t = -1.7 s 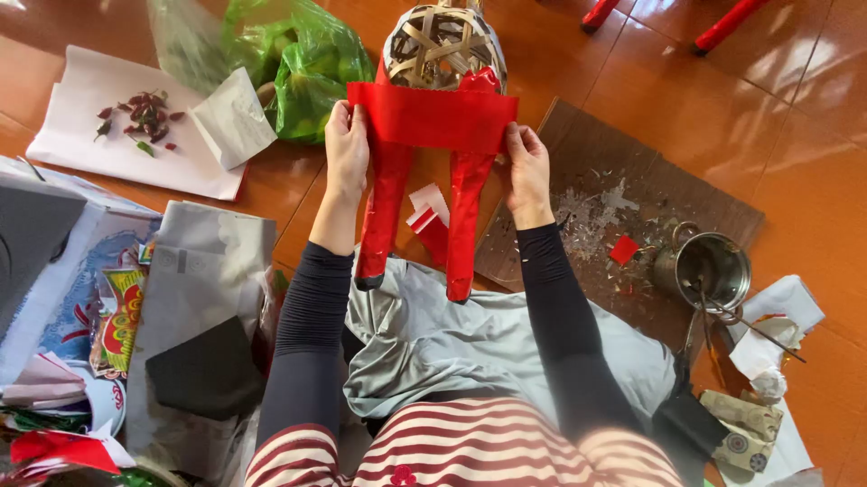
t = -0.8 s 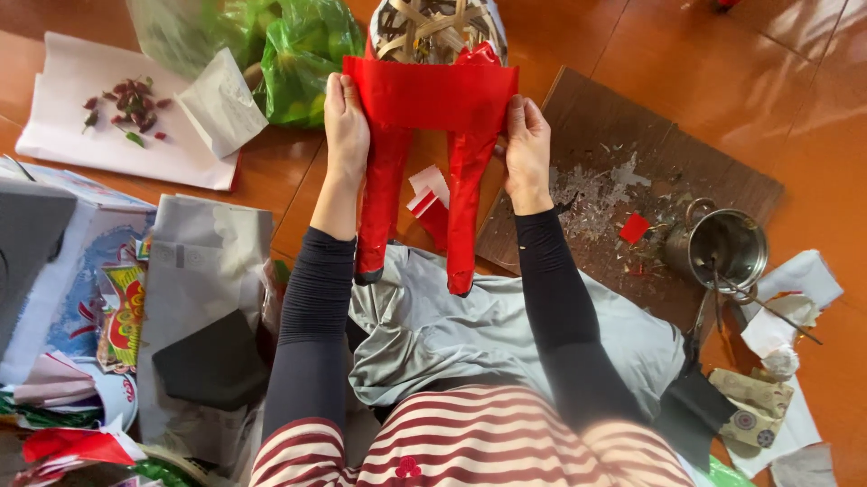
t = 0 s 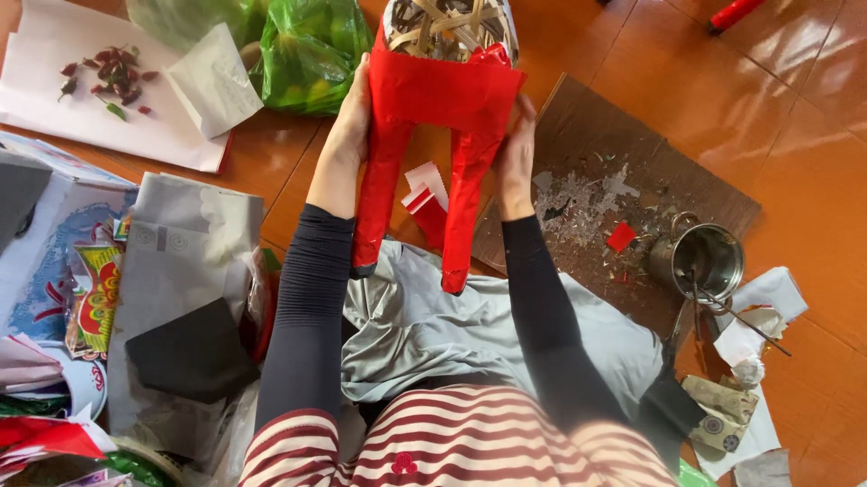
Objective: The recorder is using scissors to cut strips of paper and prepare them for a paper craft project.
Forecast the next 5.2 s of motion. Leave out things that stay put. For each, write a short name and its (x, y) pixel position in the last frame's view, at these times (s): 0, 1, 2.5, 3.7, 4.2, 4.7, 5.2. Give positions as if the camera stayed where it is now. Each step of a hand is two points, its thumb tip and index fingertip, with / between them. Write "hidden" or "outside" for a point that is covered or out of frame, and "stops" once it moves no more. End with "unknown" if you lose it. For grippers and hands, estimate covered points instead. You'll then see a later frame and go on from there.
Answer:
bamboo horse frame with red legs: (442, 68) (434, 138) (434, 138) (434, 138) (366, 119) (454, 91) (474, 106)
red paper strip: (442, 92) (422, 100) hidden hidden (362, 92) (469, 66) (473, 115)
left hand: (353, 89)/(370, 59) (332, 111)/(368, 100) (440, 264)/(446, 267) (302, 230)/(321, 222) (275, 231)/(305, 202) (379, 234)/(380, 194) (392, 222)/(396, 171)
right hand: (527, 117)/(515, 98) (519, 164)/(521, 141) (594, 323)/(603, 315) (484, 260)/(478, 252) (405, 271)/(431, 216) (435, 272)/(467, 207) (450, 245)/(468, 195)

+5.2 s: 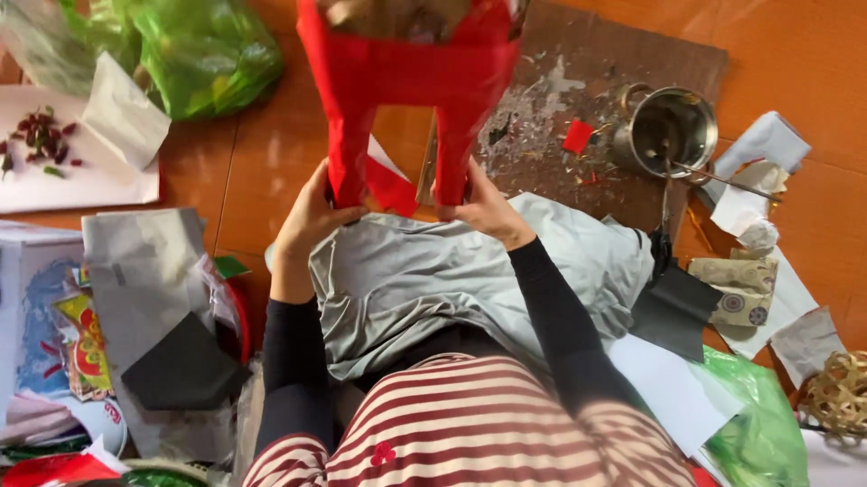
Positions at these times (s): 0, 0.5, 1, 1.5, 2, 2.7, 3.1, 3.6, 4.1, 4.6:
bamboo horse frame with red legs: (406, 61) (338, 106) (368, 63) (373, 48) (378, 28) (344, 68) outside outside (274, 67) (274, 67)
left hand: (371, 214)/(356, 161) (342, 161)/(335, 137) (316, 128)/(322, 123) (271, 134)/(289, 137) outside (306, 198)/(318, 198) (336, 141)/(316, 121) (356, 254)/(345, 239) (355, 229)/(349, 225) (300, 233)/(285, 229)
right hand: (437, 214)/(437, 157) (421, 196)/(420, 176) (420, 196)/(418, 176) (417, 196)/(413, 172) (425, 197)/(416, 173) (411, 208)/(405, 189) (402, 138)/(400, 128) (388, 104)/(392, 64) (448, 217)/(444, 186) (482, 225)/(487, 214)

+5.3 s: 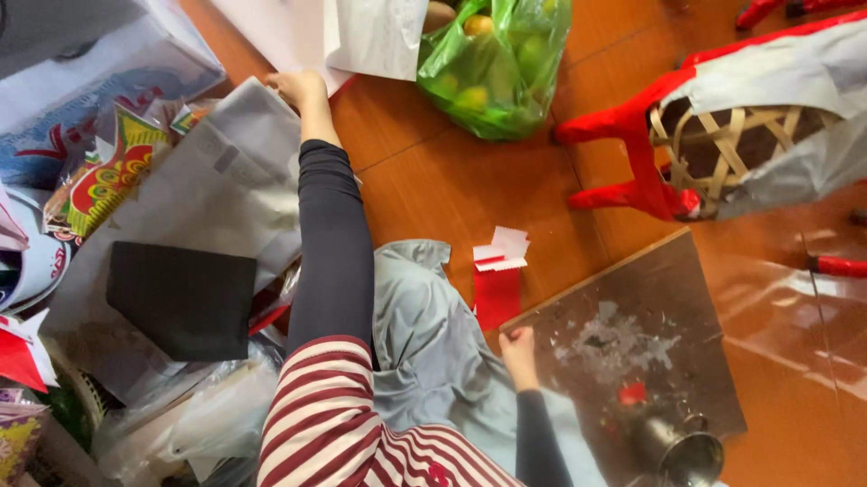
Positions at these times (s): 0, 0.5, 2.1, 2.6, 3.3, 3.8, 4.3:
large red paper sheet with white back: (282, 30) (287, 26) hidden (259, 87) (569, 292) (589, 285) (564, 268)
left hand: (296, 68)/(261, 71) (311, 72)/(291, 44) unknown
right hand: (501, 333)/(515, 332) (512, 327)/(526, 325) (503, 280)/(515, 281) (486, 271)/(473, 256) (597, 355)/(588, 338) (601, 346)/(605, 336) (522, 304)/(505, 302)

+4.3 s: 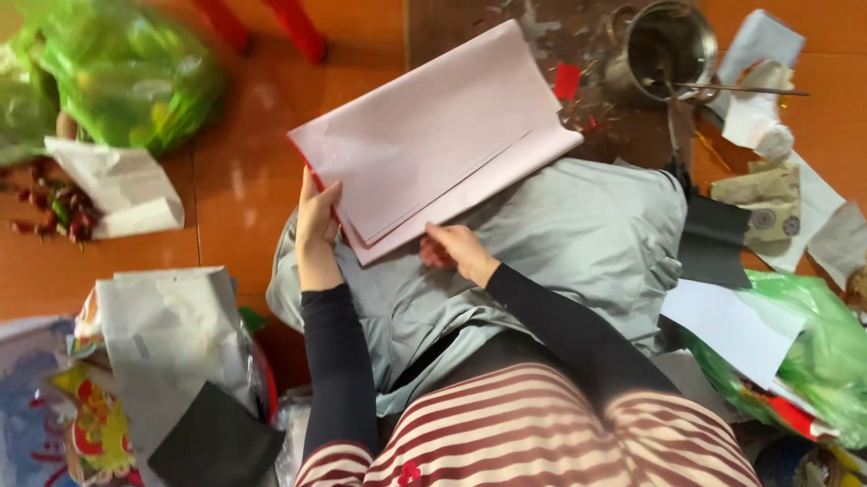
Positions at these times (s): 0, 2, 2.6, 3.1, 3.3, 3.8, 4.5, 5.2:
large red paper sheet with white back: (431, 142) (423, 76) (441, 93) (442, 97) (441, 98) (446, 98) (451, 104) (452, 108)
left hand: (342, 184)/(321, 153) (364, 184)/(354, 165) (344, 191)/(336, 185) (338, 191)/(331, 185) (336, 192)/(327, 185) (343, 175)/(341, 172) (346, 183)/(340, 174) (361, 193)/(356, 198)
right hand: (437, 216)/(430, 230) outside (561, 153)/(568, 149) (565, 138)/(566, 138) (563, 142)/(560, 147) (565, 148)/(561, 150) stops

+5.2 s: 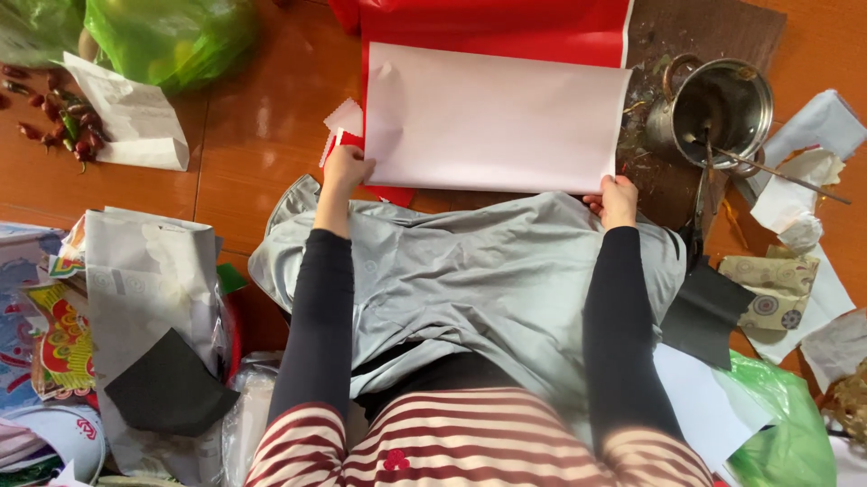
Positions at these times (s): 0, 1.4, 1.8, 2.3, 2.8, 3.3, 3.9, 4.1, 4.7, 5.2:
large red paper sheet with white back: (494, 95) (489, 105) (488, 104) (488, 108) (493, 129) (498, 122) (498, 63) (509, 51) (510, 47) (493, 133)
left hand: (375, 164)/(369, 168) (376, 170)/(365, 172) (375, 167)/(366, 167) (441, 184)/(445, 152) (441, 194)/(448, 160) (454, 191)/(428, 137) (450, 193)/(425, 141) (450, 194)/(426, 142) (442, 159)/(424, 126) (425, 112)/(416, 101)
right hand: (606, 173)/(599, 175) (596, 182)/(608, 185) (597, 181)/(609, 185) (593, 179)/(611, 187) (441, 185)/(447, 195) (592, 184)/(592, 191) outside outside outside (613, 206)/(617, 197)

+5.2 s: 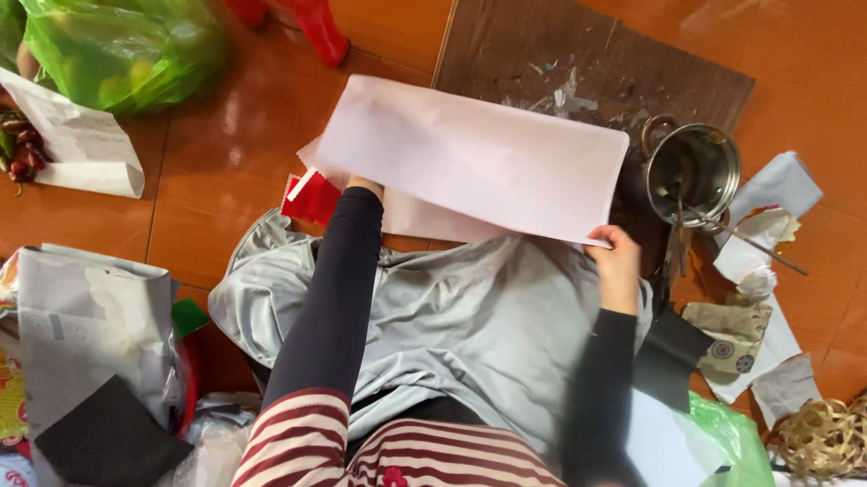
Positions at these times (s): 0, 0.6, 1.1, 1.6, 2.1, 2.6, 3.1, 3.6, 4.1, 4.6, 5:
large red paper sheet with white back: (471, 160) (471, 168) (471, 171) (473, 175) (476, 170) (469, 183) (474, 169) (467, 189) (484, 221) (474, 248) (444, 282)
left hand: (402, 132)/(394, 118) (351, 178)/(347, 178) (351, 190)/(338, 187) (354, 207)/(343, 209) (355, 206)/(346, 203) (421, 170)/(422, 133) (428, 130)/(420, 91) (444, 123)/(442, 102) (431, 218)/(440, 215) (236, 244)/(220, 253) (383, 288)/(401, 249)
right hand: (585, 243)/(588, 235) (573, 228)/(561, 228) (572, 236)/(567, 234) (573, 242)/(566, 239) (576, 242)/(569, 239) (490, 164)/(493, 142) (497, 137)/(524, 108) (562, 156)/(602, 133) (452, 200)/(445, 173) (441, 257)/(442, 250) (407, 286)/(414, 276)

